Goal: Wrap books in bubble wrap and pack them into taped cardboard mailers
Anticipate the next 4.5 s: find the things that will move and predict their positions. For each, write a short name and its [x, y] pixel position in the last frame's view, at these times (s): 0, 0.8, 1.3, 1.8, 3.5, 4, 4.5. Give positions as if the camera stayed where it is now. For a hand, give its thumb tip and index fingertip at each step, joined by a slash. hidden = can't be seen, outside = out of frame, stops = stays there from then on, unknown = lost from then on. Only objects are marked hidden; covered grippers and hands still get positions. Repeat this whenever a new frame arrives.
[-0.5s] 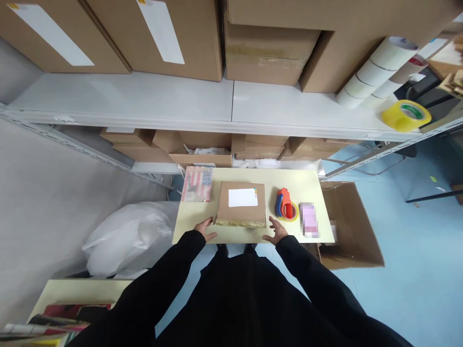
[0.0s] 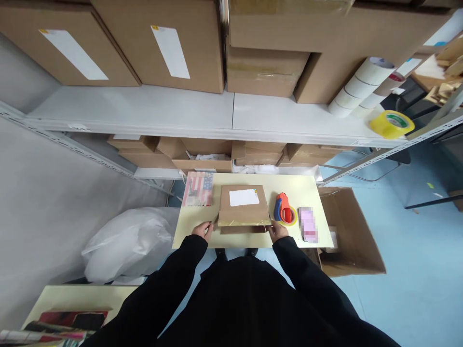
left hand: [212, 225]/[214, 224] [215, 198]/[214, 196] [227, 213]/[230, 204] [224, 230]/[226, 192] [190, 200]/[187, 198] unknown
right hand: [270, 226]/[268, 223] [279, 202]/[280, 195] [271, 211]/[266, 207] [268, 228]/[264, 193] [267, 222]/[262, 193] stops

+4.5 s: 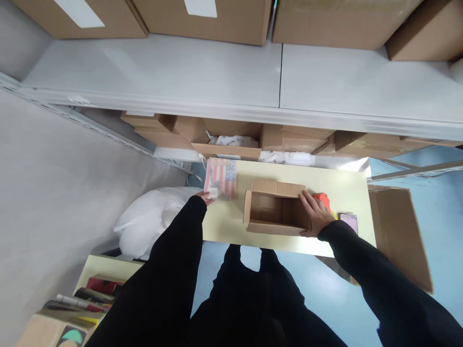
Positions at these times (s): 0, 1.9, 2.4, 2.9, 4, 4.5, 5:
wrapped book with flag cover: [221, 179] [223, 180] [214, 183] [201, 188] hidden [275, 207] [270, 202]
right hand: [302, 231]/[302, 196] [298, 229]/[299, 194] [298, 230]/[299, 193] [297, 229]/[298, 192] [296, 225]/[309, 191] [297, 233]/[291, 203] [294, 220]/[293, 205]

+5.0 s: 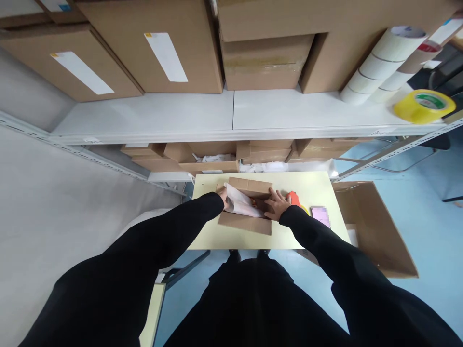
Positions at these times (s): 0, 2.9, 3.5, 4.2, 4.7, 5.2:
wrapped book with flag cover: [242, 201] hidden [247, 200] [249, 202] [240, 202] [250, 184]

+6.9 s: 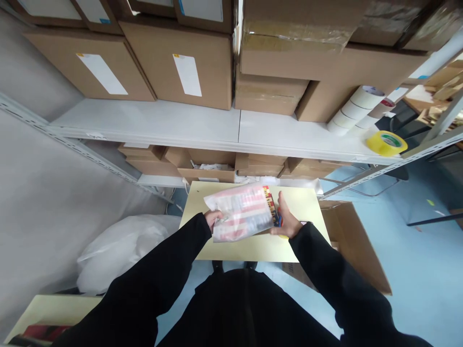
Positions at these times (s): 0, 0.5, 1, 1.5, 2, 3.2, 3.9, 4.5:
wrapped book with flag cover: [241, 212] [246, 211] [256, 205] [259, 208] [256, 205] [250, 214] [249, 206] [247, 210]
left hand: [223, 217]/[231, 209] [236, 214]/[235, 204] [237, 204]/[234, 197] [239, 211]/[238, 206] [236, 206]/[234, 202] [235, 219]/[234, 213] [221, 204]/[224, 202] [233, 218]/[234, 216]
right hand: [265, 226]/[269, 196] [264, 216]/[271, 201] [275, 211]/[277, 193] [278, 208]/[272, 196] [274, 232]/[273, 209] [271, 234]/[263, 218] [270, 209]/[266, 207] [261, 207]/[259, 207]

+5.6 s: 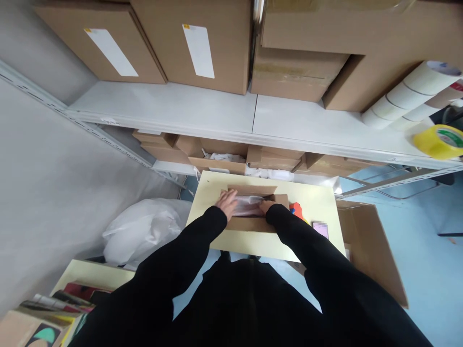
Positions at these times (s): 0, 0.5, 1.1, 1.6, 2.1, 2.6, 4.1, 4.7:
left hand: [232, 213]/[236, 203] [225, 212]/[223, 202] [227, 239]/[234, 214] [229, 212]/[230, 205] [229, 209]/[228, 202] [228, 209]/[229, 194] [248, 229]/[251, 208] [243, 229]/[250, 208]

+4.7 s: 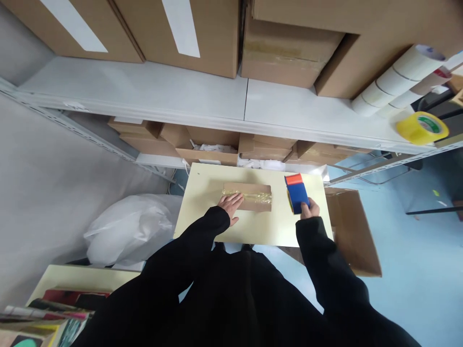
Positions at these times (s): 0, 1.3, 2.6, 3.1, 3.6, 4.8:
orange and blue tape dispenser: [297, 194] [241, 193] [228, 195] [229, 196] [246, 186] [295, 187]
left hand: [237, 219]/[244, 199] [237, 190]/[233, 193] [232, 201]/[231, 203] [237, 210]/[226, 189] [238, 215]/[236, 181] [219, 210]/[221, 181]
right hand: [300, 202]/[299, 205] [260, 192]/[268, 195] [256, 191]/[265, 196] [256, 192]/[265, 196] [261, 192]/[272, 195] [294, 196]/[301, 199]

